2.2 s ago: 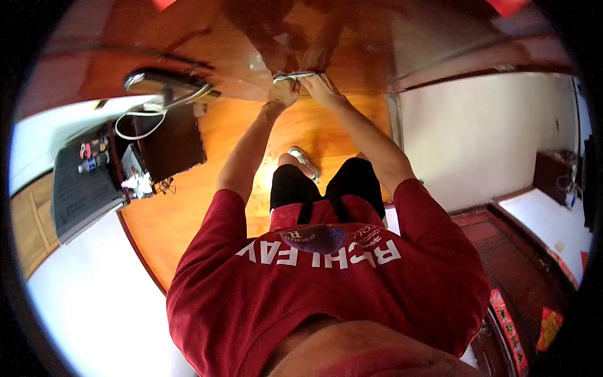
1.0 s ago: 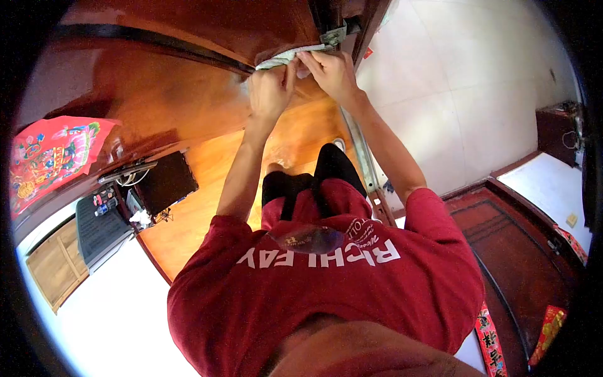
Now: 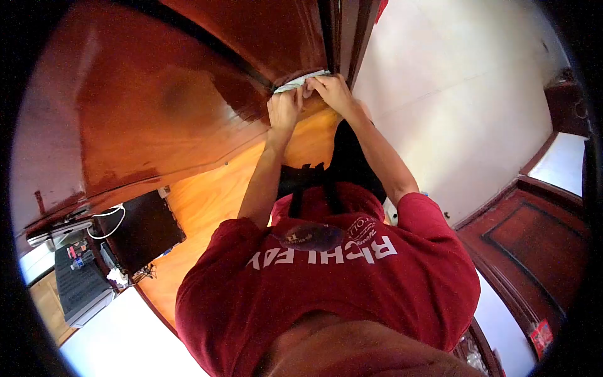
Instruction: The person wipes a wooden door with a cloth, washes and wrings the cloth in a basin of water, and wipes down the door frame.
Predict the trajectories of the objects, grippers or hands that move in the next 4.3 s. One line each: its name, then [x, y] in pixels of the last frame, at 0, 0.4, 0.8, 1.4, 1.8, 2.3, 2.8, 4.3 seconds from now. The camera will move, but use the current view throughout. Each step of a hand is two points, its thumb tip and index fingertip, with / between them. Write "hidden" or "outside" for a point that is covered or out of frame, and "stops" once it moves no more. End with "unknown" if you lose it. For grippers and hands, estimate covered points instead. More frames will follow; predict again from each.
white cleaning cloth: [301, 81] [302, 94] [298, 92] [200, 78] [249, 92] [178, 51] [151, 44] [230, 102]
left hand: [300, 86]/[294, 94] [302, 99]/[299, 104] [296, 97]/[293, 103] [196, 87]/[209, 103] [244, 99]/[244, 104] [179, 63]/[186, 65] [157, 82]/[141, 59] [234, 107]/[235, 116]
right hand: [309, 81]/[309, 84] [310, 92]/[311, 95] [303, 93]/[306, 95] [207, 83]/[219, 87] [255, 91]/[261, 95] [188, 42]/[204, 53] [167, 29]/[183, 40] [238, 102]/[243, 101]

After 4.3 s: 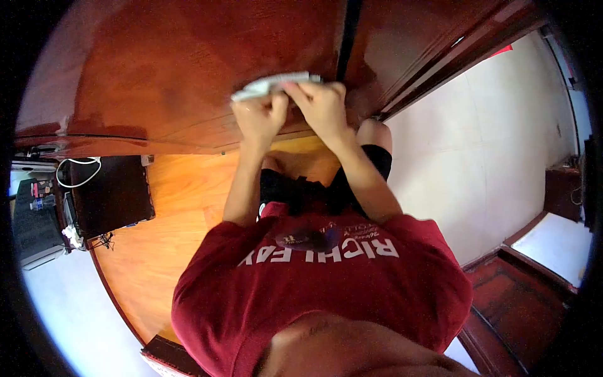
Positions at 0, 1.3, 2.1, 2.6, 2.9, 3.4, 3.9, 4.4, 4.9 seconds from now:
white cleaning cloth: [275, 83] [377, 43] [248, 69] [271, 79] [262, 58] [244, 69] [146, 48] [100, 95] [114, 125]
left hand: [278, 91]/[272, 102] [388, 55]/[371, 72] [244, 78]/[246, 97] [268, 83]/[265, 100] [263, 64]/[266, 89] [242, 73]/[247, 94] [145, 58]/[160, 82] [98, 99]/[109, 116] [113, 126]/[122, 140]
right hand: [287, 87]/[291, 88] [395, 51]/[390, 51] [262, 76]/[265, 75] [284, 82]/[286, 79] [276, 60]/[283, 69] [257, 68]/[271, 79] [148, 50]/[166, 61] [105, 91]/[114, 94] [118, 131]/[123, 131]

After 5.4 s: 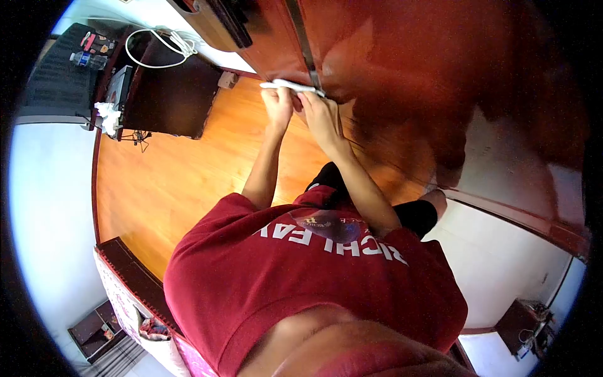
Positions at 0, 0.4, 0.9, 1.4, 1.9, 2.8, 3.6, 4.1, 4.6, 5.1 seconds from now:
white cleaning cloth: [292, 86] [288, 52] [338, 92] [368, 128] [401, 126] [414, 120] [453, 144] [446, 152] [459, 155] [459, 159]
left hand: [282, 83]/[292, 98] [275, 51]/[283, 77] [335, 90]/[323, 104] [363, 124]/[359, 130] [402, 128]/[388, 136] [409, 118]/[398, 136] [454, 150]/[435, 161] [446, 155]/[431, 164] [464, 156]/[445, 174] [463, 158]/[447, 175]
right hand: [301, 95]/[301, 95] [305, 75]/[306, 73] [347, 110]/[348, 114] [375, 138]/[374, 141] [408, 141]/[406, 145] [420, 136]/[417, 147] [452, 161]/[449, 173] [450, 164]/[444, 171] [463, 162]/[454, 175] [462, 163]/[454, 172]

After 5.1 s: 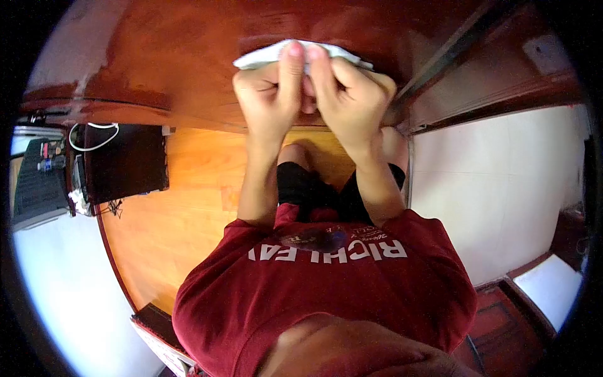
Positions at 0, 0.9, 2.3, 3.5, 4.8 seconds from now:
white cleaning cloth: [303, 52] [316, 83] [360, 104] [442, 76] [361, 95]
left hand: [296, 45]/[311, 86] [316, 82]/[323, 95] [361, 106]/[351, 112] [451, 87]/[431, 97] [359, 97]/[358, 99]
right hand: [312, 54]/[321, 76] [327, 90]/[327, 93] [368, 110]/[367, 110] [450, 90]/[448, 93] [371, 100]/[369, 97]

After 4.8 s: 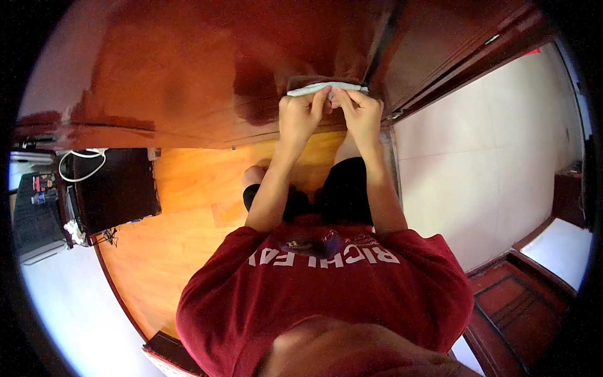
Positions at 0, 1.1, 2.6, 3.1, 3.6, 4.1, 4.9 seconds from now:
white cleaning cloth: [328, 88] [220, 106] [103, 109] [121, 116] [208, 136] [213, 137] [237, 122]
left hand: [325, 90]/[326, 93] [220, 109]/[221, 111] [95, 106]/[117, 118] [116, 114]/[135, 125] [212, 136]/[216, 137] [215, 143]/[219, 140] [238, 130]/[238, 129]
right hand: [338, 91]/[336, 89] [227, 109]/[231, 111] [115, 110]/[114, 107] [130, 125]/[131, 120] [211, 138]/[213, 136] [215, 138]/[216, 139] [250, 124]/[251, 127]

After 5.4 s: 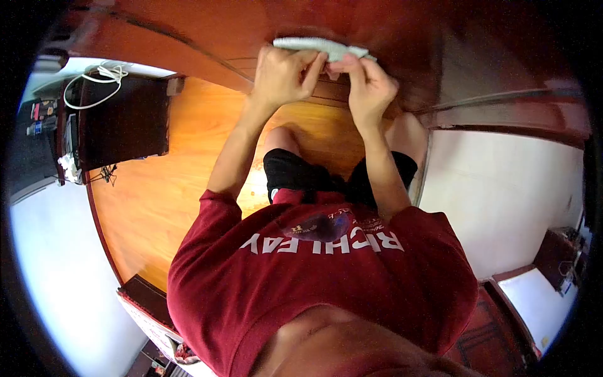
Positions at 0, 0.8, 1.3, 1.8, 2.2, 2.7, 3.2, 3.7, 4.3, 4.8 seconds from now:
white cleaning cloth: [322, 48] [385, 86] [390, 104] [495, 93] [447, 111] [483, 101] [414, 111] [332, 99] [365, 103] [281, 92]
left hand: [324, 58]/[318, 64] [385, 93]/[381, 97] [387, 111]/[387, 108] [499, 110]/[487, 105] [449, 117]/[442, 115] [482, 110]/[476, 107] [413, 116]/[409, 114] [332, 103]/[329, 100] [367, 112]/[360, 107] [286, 93]/[276, 90]
right hand: [346, 58]/[341, 59] [401, 93]/[396, 93] [396, 109]/[397, 111] [495, 104]/[496, 109] [454, 120]/[453, 121] [487, 111]/[486, 112] [421, 116]/[423, 117] [338, 101]/[341, 105] [370, 108]/[373, 113] [285, 101]/[288, 99]

